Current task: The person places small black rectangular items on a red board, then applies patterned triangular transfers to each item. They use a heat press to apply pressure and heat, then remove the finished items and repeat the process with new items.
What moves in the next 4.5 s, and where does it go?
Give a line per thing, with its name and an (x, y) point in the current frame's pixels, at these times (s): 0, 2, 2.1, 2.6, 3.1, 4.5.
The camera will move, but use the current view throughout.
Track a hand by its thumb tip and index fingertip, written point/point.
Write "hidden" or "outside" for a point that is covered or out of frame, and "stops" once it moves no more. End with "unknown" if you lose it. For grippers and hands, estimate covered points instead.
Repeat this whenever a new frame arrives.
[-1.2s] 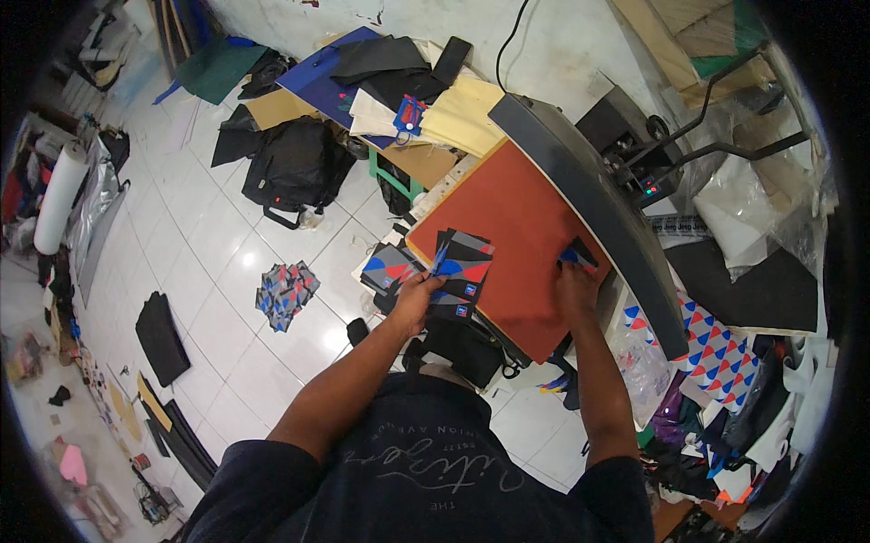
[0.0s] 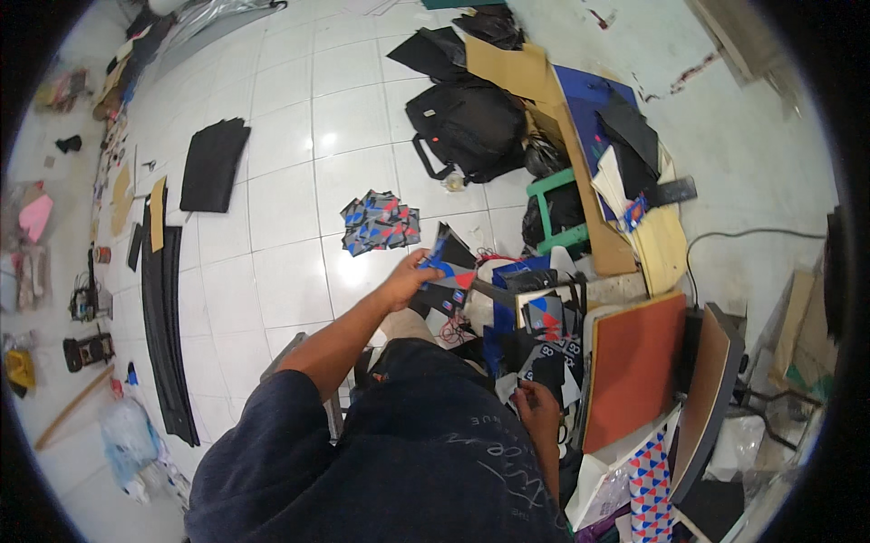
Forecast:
clear transfer film scrap: (518, 392) (599, 470) (599, 470) (599, 470) hidden hidden
stack of black fabric squares: (545, 373) (545, 373) (545, 373) (545, 373) (545, 373) (537, 403)
left hand: (441, 275)/(440, 259) (436, 333)/(432, 330) (447, 343)/(438, 338) (486, 372)/(476, 363) (432, 345)/(421, 329) (458, 284)/(453, 274)
right hand: (521, 393)/(526, 385) (585, 496)/(584, 492) (583, 487)/(583, 484) (511, 417)/(526, 409) (510, 390)/(528, 380) (516, 395)/(528, 389)

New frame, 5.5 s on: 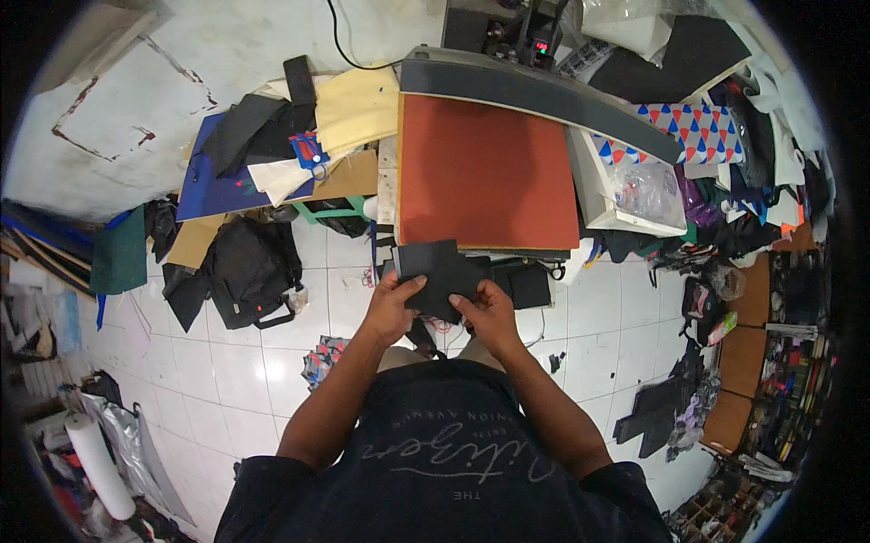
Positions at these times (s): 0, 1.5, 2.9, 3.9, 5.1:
stack of black fabric squares: (432, 276) (368, 297) (407, 284) (407, 320) (425, 348)
left hand: (417, 277)/(422, 267) (362, 300)/(364, 291) (398, 287)/(399, 276) (406, 328)/(400, 319) (426, 348)/(426, 338)
right hand: (459, 294)/(466, 289) (454, 207)/(469, 192) (439, 290)/(443, 295) (504, 204)/(512, 198) (470, 342)/(469, 334)

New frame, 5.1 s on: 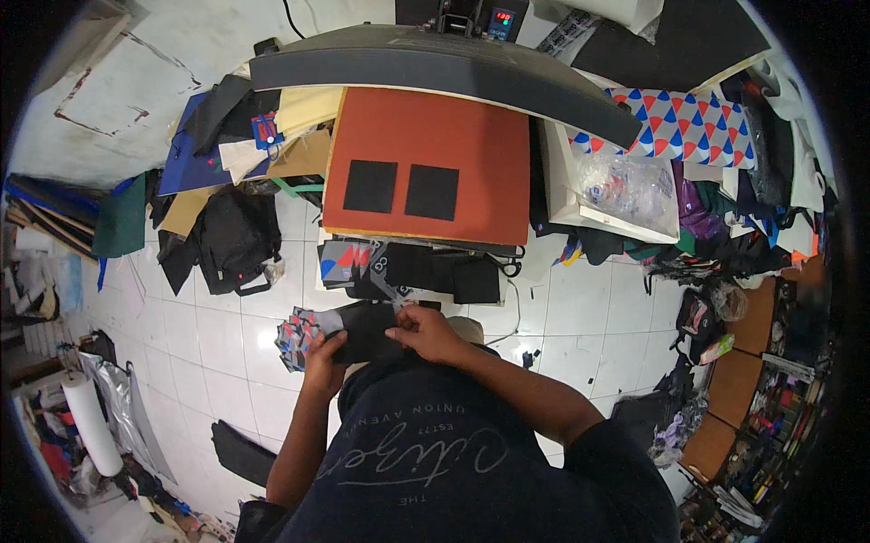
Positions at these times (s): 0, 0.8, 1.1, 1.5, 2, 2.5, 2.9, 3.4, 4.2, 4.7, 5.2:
stack of black fabric squares: (345, 333) (329, 318) (332, 314) (328, 306) (356, 297) (307, 301) (283, 302) (273, 306) (281, 308) (289, 303) (329, 265)
black fabric square: (378, 330) (499, 199) stops
black fabric square: hidden hidden hidden hidden hidden (336, 235) (351, 130) (388, 128) (389, 127) (377, 124) (370, 122)
left hand: (343, 333)/(346, 323) (318, 322)/(318, 315) (321, 318)/(322, 311) (319, 311)/(320, 301) (345, 302)/(350, 291) (303, 302)/(305, 296) (278, 304)/(280, 297) (269, 309)/(269, 302) (277, 307)/(278, 305) (281, 306)/(284, 300) (323, 270)/(324, 256)
right hand: (390, 333)/(395, 324) (513, 201)/(521, 200) (510, 204)/(523, 196) (493, 212)/(514, 204) (385, 302)/(397, 306) (383, 232)/(382, 251) (378, 118)/(384, 111) (408, 125)/(425, 105) (412, 131)/(426, 118) (390, 128)/(410, 121) (349, 267)/(364, 267)

